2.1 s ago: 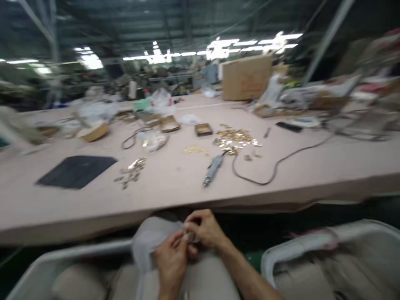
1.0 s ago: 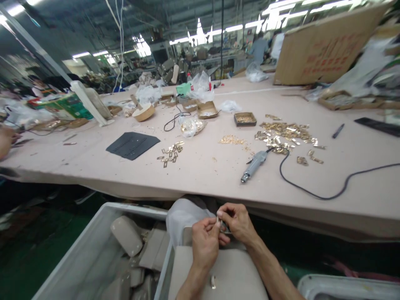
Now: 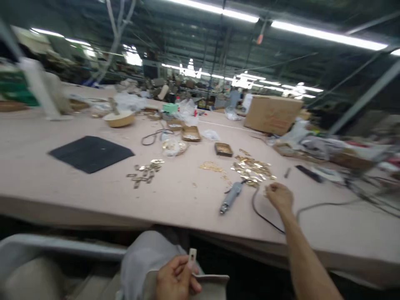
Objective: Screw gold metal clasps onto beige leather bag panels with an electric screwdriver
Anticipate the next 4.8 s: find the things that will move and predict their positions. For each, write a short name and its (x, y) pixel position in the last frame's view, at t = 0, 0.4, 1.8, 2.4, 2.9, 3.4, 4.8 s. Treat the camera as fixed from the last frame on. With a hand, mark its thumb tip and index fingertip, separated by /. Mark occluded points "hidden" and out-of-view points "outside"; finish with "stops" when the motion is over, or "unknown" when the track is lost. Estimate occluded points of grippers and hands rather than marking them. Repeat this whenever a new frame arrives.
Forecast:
beige leather bag: (177, 299) outside hidden hidden outside outside outside
gold metal clasp plate: hidden hidden hidden (139, 199) (172, 216) (186, 252) (184, 253)
right hand: (268, 188)/(269, 189) (184, 191)/(185, 189) (143, 195)/(140, 191) (142, 196)/(142, 194) (176, 213)/(178, 208) (187, 244)/(188, 242) (187, 244)/(184, 242)

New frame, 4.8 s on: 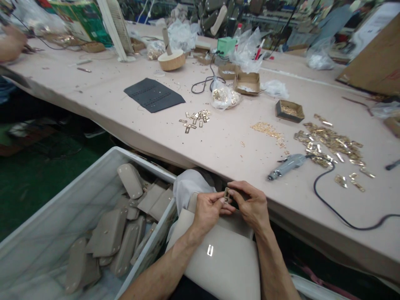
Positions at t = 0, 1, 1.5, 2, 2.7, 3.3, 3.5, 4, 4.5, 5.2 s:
beige leather bag: (217, 254) (221, 257) (221, 260) (219, 261) (222, 262) (225, 250) (227, 251) (230, 240) (233, 223) (234, 222)
gray electric screwdriver: (288, 166) (288, 166) (288, 166) (288, 166) (288, 166) (314, 171) (320, 173) (304, 146) (286, 138) (283, 138)
left hand: (230, 198)/(232, 195) (233, 199)/(233, 197) (233, 203)/(234, 203) (231, 202)/(233, 202) (236, 202)/(232, 204) (233, 203)/(231, 203) (233, 203)/(230, 203) (236, 201)/(231, 202) (236, 194)/(232, 198) (236, 193)/(231, 197)
right hand: (233, 191)/(229, 188) (235, 194)/(232, 194) (236, 204)/(232, 198) (234, 202)/(228, 194) (273, 178)/(274, 171) unknown

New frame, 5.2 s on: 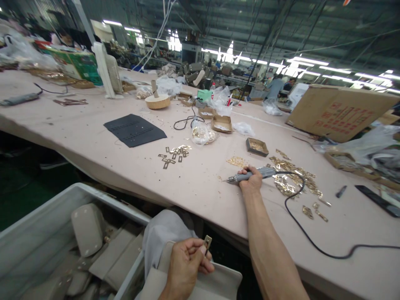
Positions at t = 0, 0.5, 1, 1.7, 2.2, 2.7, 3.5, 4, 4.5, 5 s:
gray electric screwdriver: (252, 175) (251, 175) (254, 176) (260, 174) (259, 175) (259, 175) (264, 178) stops
right hand: (249, 166)/(251, 169) (251, 164)/(251, 169) (251, 167)/(254, 170) (257, 163)/(260, 169) (257, 164)/(259, 170) (257, 164)/(259, 170) (263, 168)/(266, 173) stops

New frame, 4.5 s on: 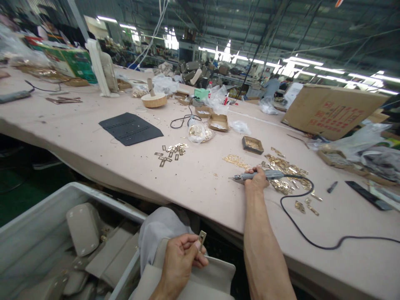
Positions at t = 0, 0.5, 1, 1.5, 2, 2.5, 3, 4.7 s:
beige leather bag: (203, 283) (201, 285) outside outside outside outside (192, 296) (194, 289)
gold metal clasp plate: (202, 237) (203, 236) (199, 237) (198, 238) (198, 242) (202, 247) (200, 239) (201, 235)
gray electric screwdriver: (258, 175) (259, 175) (263, 203) (238, 228) (230, 232) (233, 225) (254, 168) (250, 171)
right hand: (256, 166)/(260, 171) (257, 165)/(261, 171) (252, 187)/(256, 193) (222, 216)/(226, 220) (206, 225)/(213, 228) (216, 230)/(219, 231) (252, 157)/(254, 162) (252, 158)/(250, 165)

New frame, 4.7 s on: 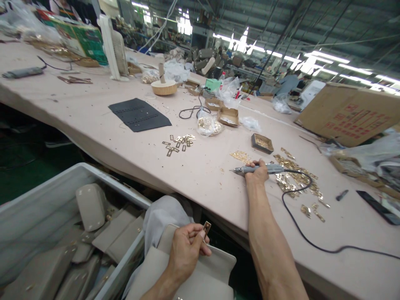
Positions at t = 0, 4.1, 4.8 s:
gray electric screwdriver: (259, 169) (274, 216) (265, 210)
left hand: (208, 229)/(207, 233) (237, 260)/(239, 258) (241, 271)/(238, 265)
right hand: (263, 157)/(261, 163) (284, 213)/(282, 220) outside

